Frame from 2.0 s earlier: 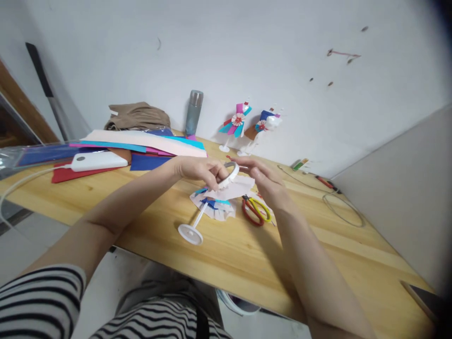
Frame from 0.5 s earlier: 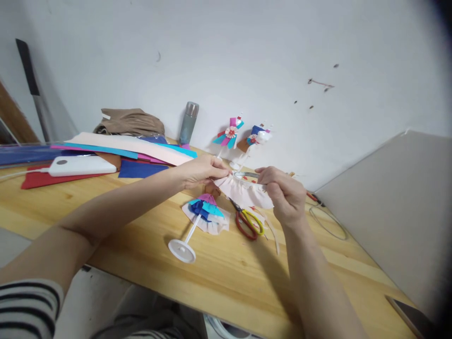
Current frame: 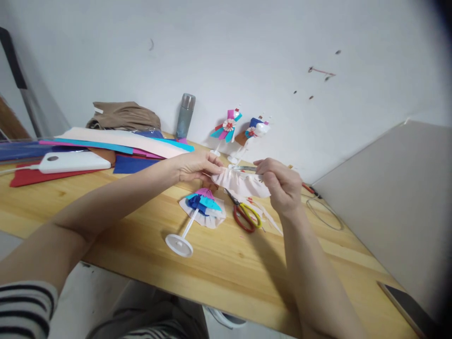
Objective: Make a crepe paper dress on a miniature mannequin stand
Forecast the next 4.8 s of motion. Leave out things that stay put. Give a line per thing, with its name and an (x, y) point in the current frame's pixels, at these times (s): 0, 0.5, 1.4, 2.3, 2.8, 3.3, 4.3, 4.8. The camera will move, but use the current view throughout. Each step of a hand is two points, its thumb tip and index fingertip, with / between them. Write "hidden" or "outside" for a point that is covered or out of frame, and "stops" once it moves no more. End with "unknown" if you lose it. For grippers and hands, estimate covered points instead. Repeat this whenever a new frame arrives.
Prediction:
pale pink pleated crepe paper strip: (240, 183) (239, 178) (232, 164) (230, 158) (233, 165) (236, 170) (245, 183) (245, 180)
scissors with red and yellow handles: (242, 210) (242, 210) (242, 210) (259, 202) (285, 195) (275, 206) stops
roll of white double-sided tape: (246, 169) (248, 168) (251, 161) (249, 153) (253, 160) (260, 165) (278, 177) (277, 174)
left hand: (227, 175)/(222, 171) (222, 170)/(218, 168) (217, 158)/(215, 158) (216, 154)/(216, 153) (218, 161)/(218, 161) unknown
right hand: (266, 173)/(259, 186) (268, 168)/(261, 182) (281, 157)/(271, 161) (255, 199)/(255, 195) (312, 195)/(267, 186) (297, 208)/(248, 204) (293, 210)/(244, 198) (298, 212)/(248, 196)

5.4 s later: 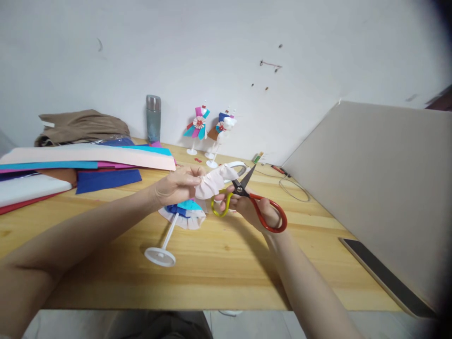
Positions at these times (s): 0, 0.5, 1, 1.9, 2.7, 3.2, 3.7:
pale pink pleated crepe paper strip: (213, 182) (211, 180) (217, 187) (213, 188) (212, 195) (199, 173) (194, 174)
scissors with red and yellow handles: (244, 196) (245, 198) (245, 196) (247, 196) (240, 200) (259, 199) hidden
roll of white double-sided tape: (236, 169) (233, 168) (237, 173) (219, 174) (216, 168) (213, 164) (215, 163)
left hand: (202, 182)/(202, 183) (199, 177)/(199, 178) (205, 188)/(200, 190) (205, 188)/(203, 188) (209, 194)/(205, 193) (197, 172)/(195, 170) (190, 168)/(187, 169)
right hand: (266, 198)/(224, 191) (264, 198)/(227, 193) (265, 195)/(232, 195) (248, 189)/(232, 194) (241, 205)/(224, 199) (252, 206)/(242, 200) unknown

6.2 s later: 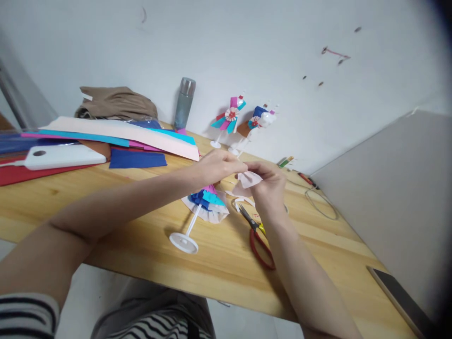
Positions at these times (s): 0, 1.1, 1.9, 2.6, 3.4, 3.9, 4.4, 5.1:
pale pink pleated crepe paper strip: (246, 183) (249, 185) (241, 177) (236, 174) (236, 179) (234, 172) (234, 174) (215, 207)
left hand: (246, 169)/(243, 178) (249, 178)/(243, 172) (235, 173)/(231, 178) (229, 172)/(228, 173) (237, 176)/(234, 175) (228, 167)/(220, 167) (225, 153)/(219, 163) (204, 219)/(214, 203)
right hand: (240, 171)/(239, 168) (248, 168)/(250, 163) (250, 172)/(234, 163) (253, 168)/(256, 173) (250, 167)/(252, 176) (248, 166)/(247, 174) (250, 165)/(252, 174) (218, 199)/(217, 204)

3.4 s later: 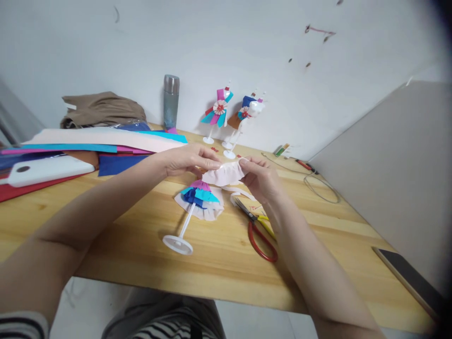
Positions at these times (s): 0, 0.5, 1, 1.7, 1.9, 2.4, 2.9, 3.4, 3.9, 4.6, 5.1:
pale pink pleated crepe paper strip: (224, 174) (222, 167) (223, 169) (205, 205) (200, 208) (199, 207) (206, 196) (205, 200) (202, 195) (200, 198) (192, 199)
left hand: (223, 171)/(222, 170) (215, 162)/(207, 163) (212, 148)/(208, 160) (193, 219)/(203, 201) (187, 207)/(191, 208) (185, 203)/(190, 206) (193, 192)/(193, 200) (190, 191)/(192, 196) (189, 190)/(193, 194) (191, 192)/(191, 198) (167, 193)/(176, 192)
right hand: (237, 160)/(241, 169) (235, 159)/(236, 167) (236, 158)/(240, 168) (207, 197)/(208, 202) (205, 200)/(199, 209) (207, 196)/(206, 196) (208, 184)/(213, 191) (207, 185)/(213, 193) (207, 191)/(203, 194) (205, 196)/(204, 199) (207, 198)/(203, 200)

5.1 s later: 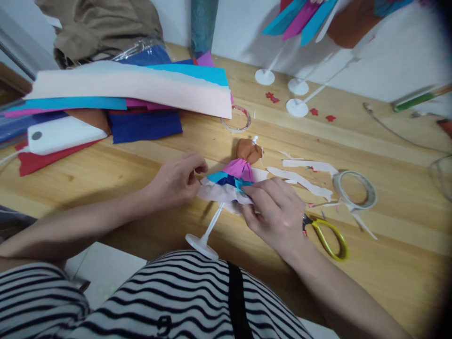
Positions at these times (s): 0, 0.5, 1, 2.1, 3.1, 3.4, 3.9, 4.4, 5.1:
pale pink pleated crepe paper strip: (222, 193) (224, 192) (224, 189) (218, 195) (223, 199) (218, 191) (214, 186) (219, 183) (221, 187)
mini mannequin stand with brown, pink and blue dress: (234, 181) (232, 180) (231, 180) (223, 180) (224, 180) (223, 178) stops
left hand: (190, 178)/(202, 178) (201, 174)/(208, 179) (204, 172)/(205, 178) unknown
right hand: (246, 194)/(239, 197) (247, 198)/(239, 198) (247, 199)/(241, 197) (225, 189)/(219, 192) (236, 194)/(224, 196) (230, 189)/(225, 189) (223, 180)/(220, 183) (223, 180)/(219, 182) (225, 183)/(221, 186)

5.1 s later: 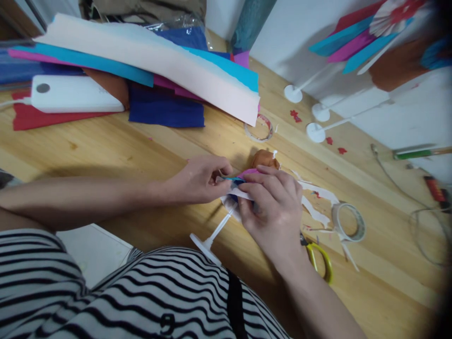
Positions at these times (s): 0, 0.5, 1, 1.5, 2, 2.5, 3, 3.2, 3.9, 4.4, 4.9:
pale pink pleated crepe paper strip: (239, 192) (233, 195) (232, 192) (238, 188) (239, 181) (241, 183) (246, 181) (245, 181) (248, 186) (245, 198) (242, 199)
mini mannequin stand with brown, pink and blue dress: (241, 184) (242, 183) (241, 183) (240, 183) (239, 185) (239, 185) (245, 188) (245, 187) (247, 188) (251, 187) (252, 188)
left hand: (226, 181)/(227, 182) (220, 175)/(222, 183) (220, 175)/(222, 183) (220, 174)/(222, 183) (227, 180)/(226, 183) (225, 176)/(233, 180) (228, 181)/(235, 180) (230, 178)/(237, 177) (233, 178)/(233, 178) (238, 183)/(234, 187) (236, 182)/(233, 186)
right hand: (244, 189)/(239, 191) (242, 194)/(237, 194) (241, 190)/(235, 190) (242, 187)/(239, 187) (243, 181)/(240, 180) (244, 182)/(241, 180) (252, 195)/(262, 175) (258, 194)/(260, 174) (262, 199)/(255, 178) (261, 200)/(249, 189) (256, 205)/(247, 191)

